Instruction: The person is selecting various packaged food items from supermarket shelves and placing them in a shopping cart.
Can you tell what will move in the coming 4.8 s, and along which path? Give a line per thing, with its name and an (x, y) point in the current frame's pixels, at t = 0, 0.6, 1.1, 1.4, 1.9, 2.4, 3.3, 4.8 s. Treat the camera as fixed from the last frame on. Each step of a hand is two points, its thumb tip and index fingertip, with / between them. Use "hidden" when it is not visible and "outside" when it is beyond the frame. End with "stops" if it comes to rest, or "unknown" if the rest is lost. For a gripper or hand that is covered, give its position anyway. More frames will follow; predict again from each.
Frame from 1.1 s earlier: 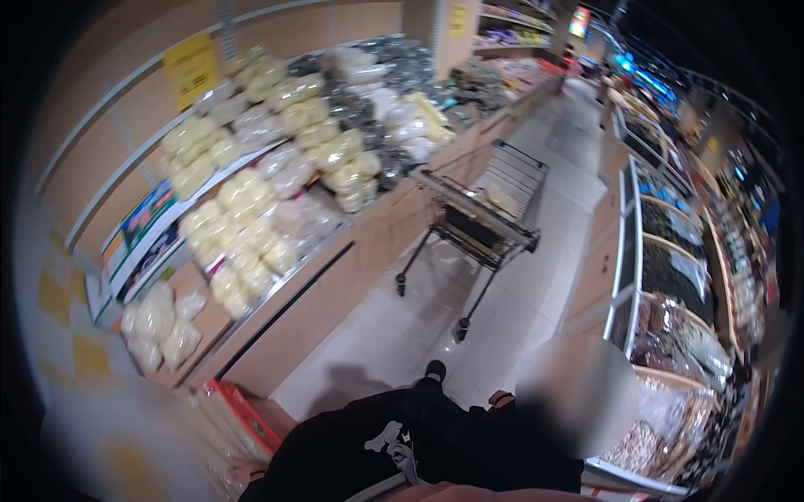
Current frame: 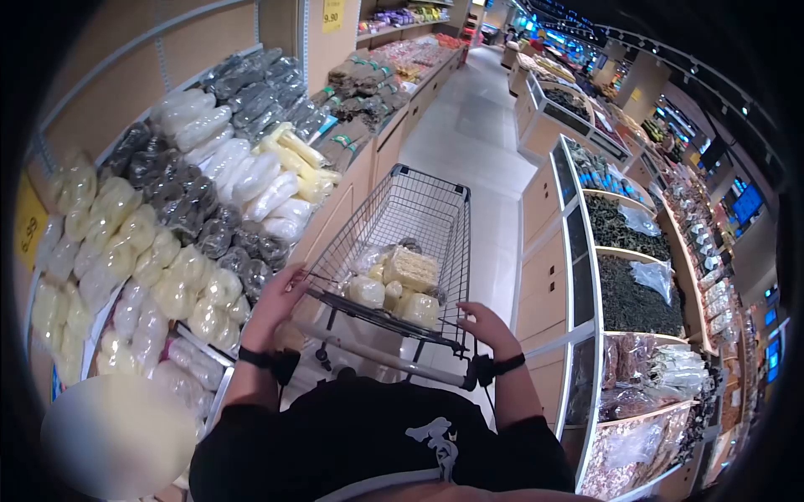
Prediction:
pale yellow wrapped rice noodle pack: (366, 292) (366, 292) (357, 302) (353, 286) (341, 234) (336, 231) (256, 246) (80, 409)
pale yellow wrapped rice noodle pack: (418, 309) (418, 309) (418, 309) (418, 309) (418, 309) (410, 317) (455, 273) (149, 364)
left hand: (310, 280)/(309, 258) (361, 248)/(363, 245) (351, 243)/(354, 240) (338, 241)/(337, 236) (322, 224)/(343, 226) (309, 222)/(338, 221) (222, 249)/(253, 223) (75, 416)/(87, 429)
right hand: (456, 318)/(457, 301) (363, 285)/(367, 272) (351, 300)/(359, 287) (342, 280)/(348, 278) (361, 246)/(363, 225) (405, 306)/(414, 298) (487, 278)/(475, 263) (167, 368)/(175, 345)

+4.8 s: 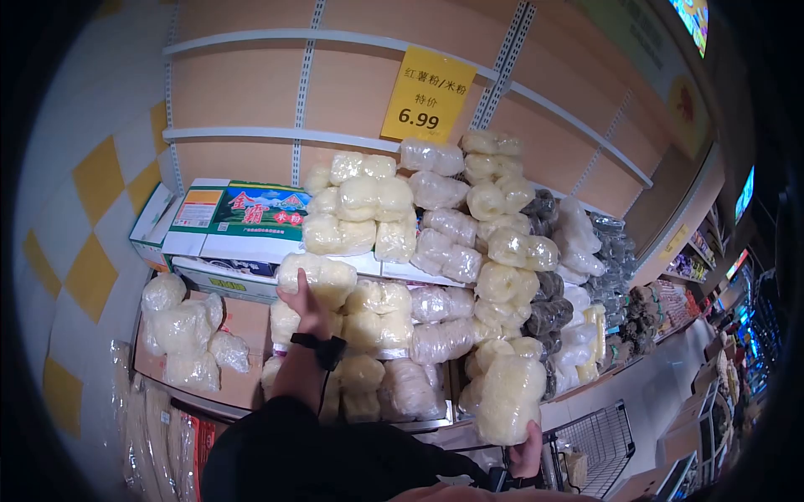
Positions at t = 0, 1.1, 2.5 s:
pale yellow wrapped rice noodle pack: (509, 399) (374, 294) (390, 295)
left hand: (300, 269)/(281, 280) (331, 292)/(320, 259) (361, 343)/(362, 333)
right hand: (532, 421)/(525, 406) (399, 311)/(380, 288) (470, 396)/(473, 378)

